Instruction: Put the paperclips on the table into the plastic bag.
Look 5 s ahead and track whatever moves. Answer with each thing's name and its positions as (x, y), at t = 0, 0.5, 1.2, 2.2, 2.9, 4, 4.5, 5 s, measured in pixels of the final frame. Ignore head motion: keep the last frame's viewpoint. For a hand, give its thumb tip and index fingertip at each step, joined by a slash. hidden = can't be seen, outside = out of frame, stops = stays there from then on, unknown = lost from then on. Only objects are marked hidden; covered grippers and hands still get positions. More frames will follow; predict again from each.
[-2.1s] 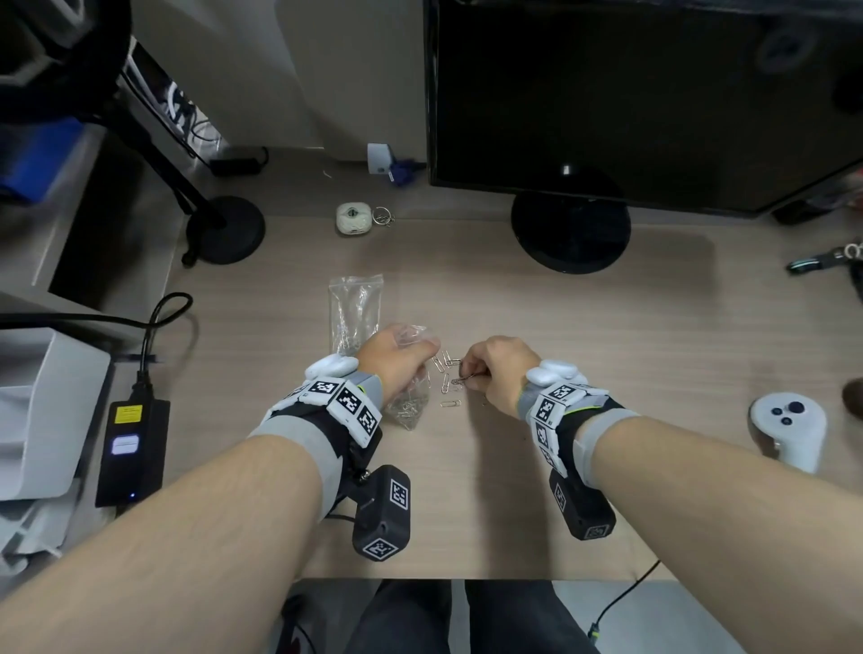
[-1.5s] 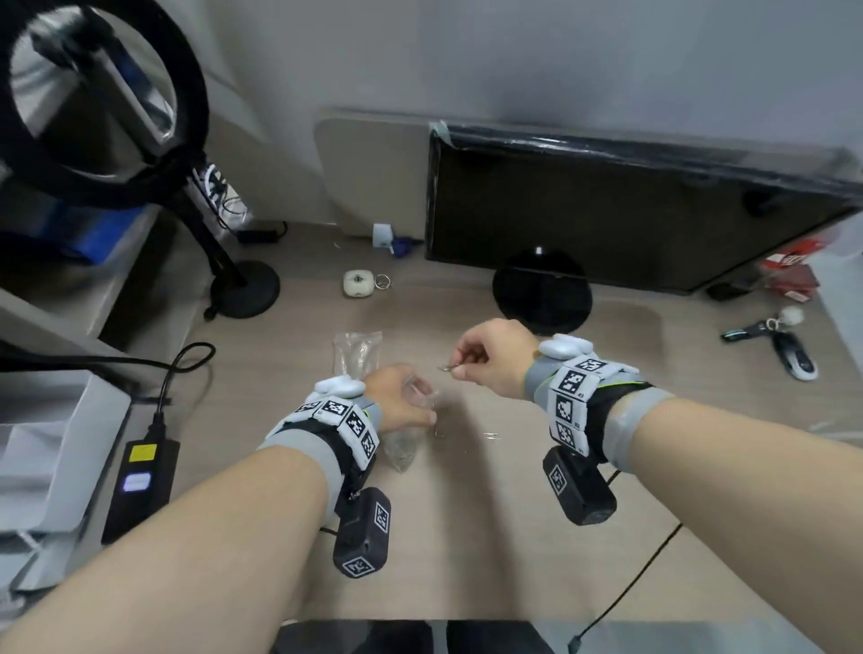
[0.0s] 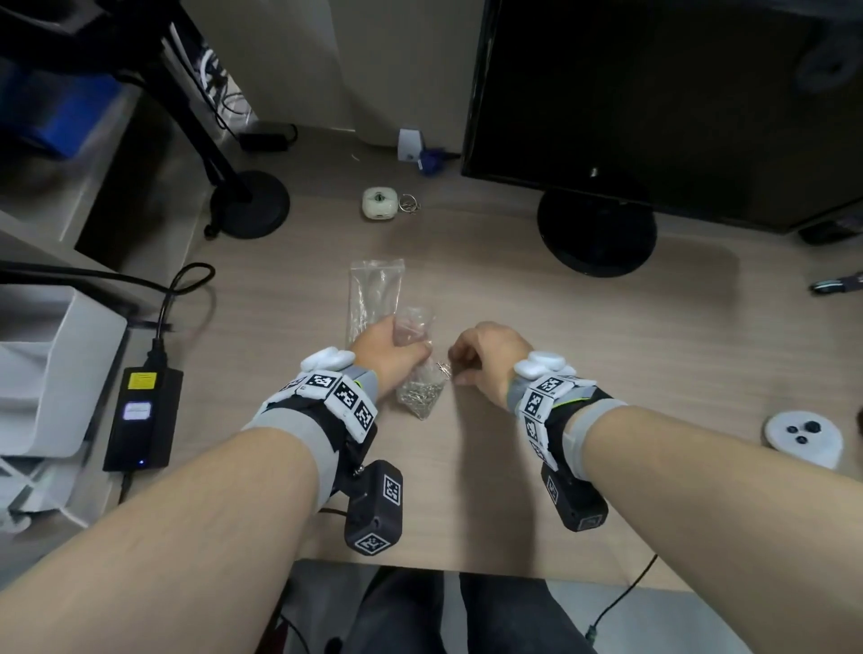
small clear zip bag of paperclips: (418, 364) (404, 426) (418, 408) (440, 437) (446, 407) (420, 428) (411, 412) (420, 281)
bunch of loose silver paperclips: (448, 372) (434, 436) hidden (479, 450) (479, 432) (480, 342) stops
left hand: (429, 343)/(419, 334) (411, 405)/(405, 397) (436, 392)/(423, 376) (461, 425)/(447, 420) (467, 398)/(459, 391) (432, 442)/(429, 427) (426, 418)/(424, 396) (442, 288)/(438, 255)
right hand: (456, 384)/(453, 360) (439, 435)/(445, 429) (466, 392)/(468, 392) (476, 440)/(492, 443) (491, 439)/(487, 434) (484, 495)/(483, 478) (475, 481)/(464, 462) (490, 347)/(499, 346)

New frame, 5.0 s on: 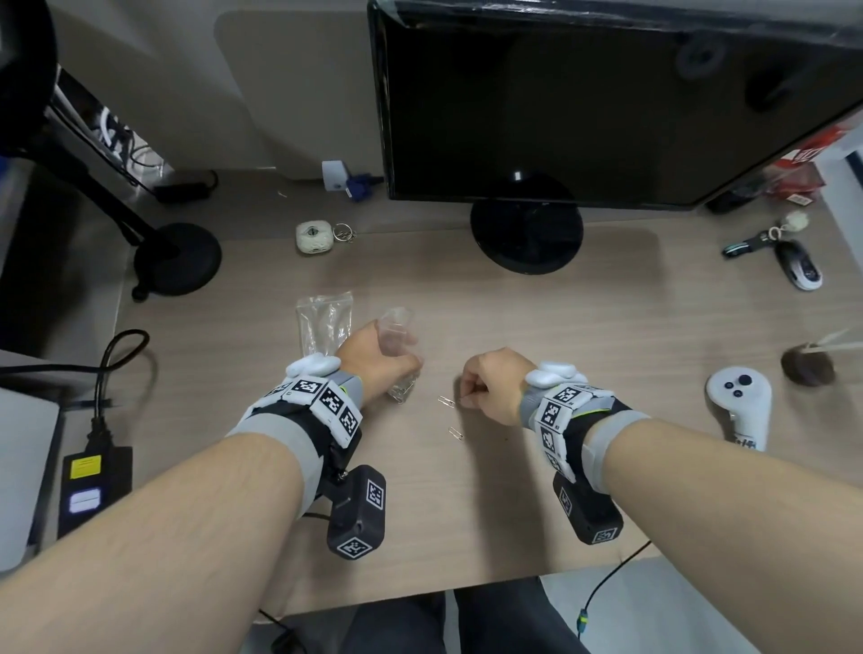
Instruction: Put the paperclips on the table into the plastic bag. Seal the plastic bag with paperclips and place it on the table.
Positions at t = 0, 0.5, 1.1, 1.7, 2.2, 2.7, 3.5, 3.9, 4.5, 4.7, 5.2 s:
small clear zip bag of paperclips: (399, 353) (428, 329) (489, 316) (500, 359) (523, 370) (528, 319) (555, 290) (542, 327) (497, 418) (478, 434) (496, 444)
bunch of loose silver paperclips: (449, 405) (449, 405) (468, 359) (490, 304) hidden hidden hidden hidden hidden hidden hidden
left hand: (417, 357)/(412, 332) (447, 334)/(441, 310) (505, 321)/(498, 300) (537, 375)/(505, 354) (536, 359)/(532, 346) (533, 280)/(512, 287) (561, 231)/(554, 237) (524, 274)/(521, 284) (485, 383)/(485, 387) (472, 401)/(473, 405) (480, 412)/(478, 417)
right hand: (463, 401)/(470, 399) (505, 379)/(491, 384) (563, 384)/(554, 385) (556, 318)/(562, 316) (534, 311)/(534, 320) (553, 270)/(555, 275) (593, 255)/(594, 255) (565, 284)/(560, 286) (503, 387)/(501, 390) (485, 407)/(484, 410) (500, 414)/(499, 416)

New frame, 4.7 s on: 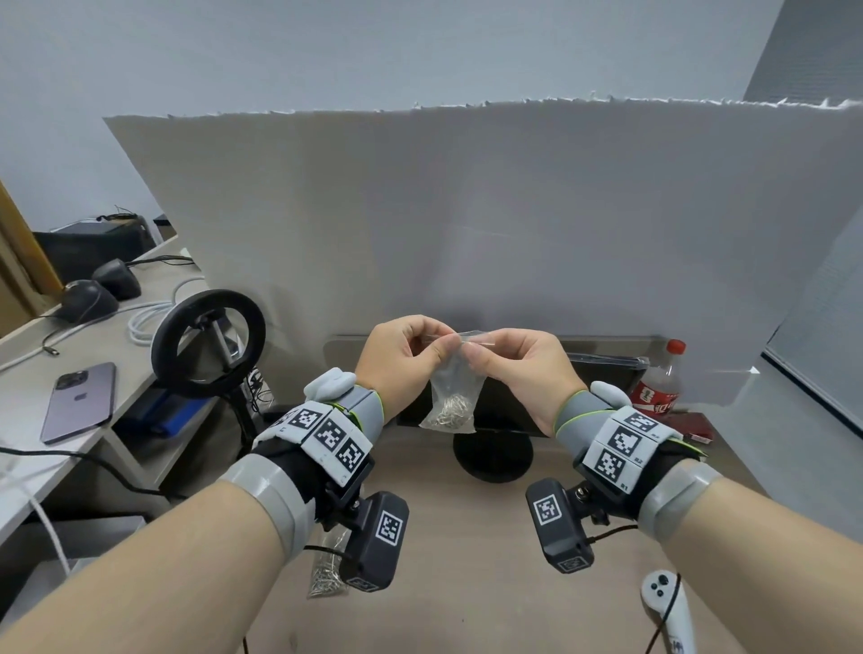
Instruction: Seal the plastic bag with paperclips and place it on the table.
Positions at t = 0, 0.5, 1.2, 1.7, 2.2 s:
small clear zip bag of paperclips: (456, 383) (480, 394) (510, 397) (653, 184) hidden
left hand: (452, 339)/(453, 343) (462, 352)/(459, 357) (495, 347)/(488, 356) outside unknown
right hand: (468, 348)/(467, 350) (489, 355)/(488, 357) (543, 348)/(524, 346) outside outside

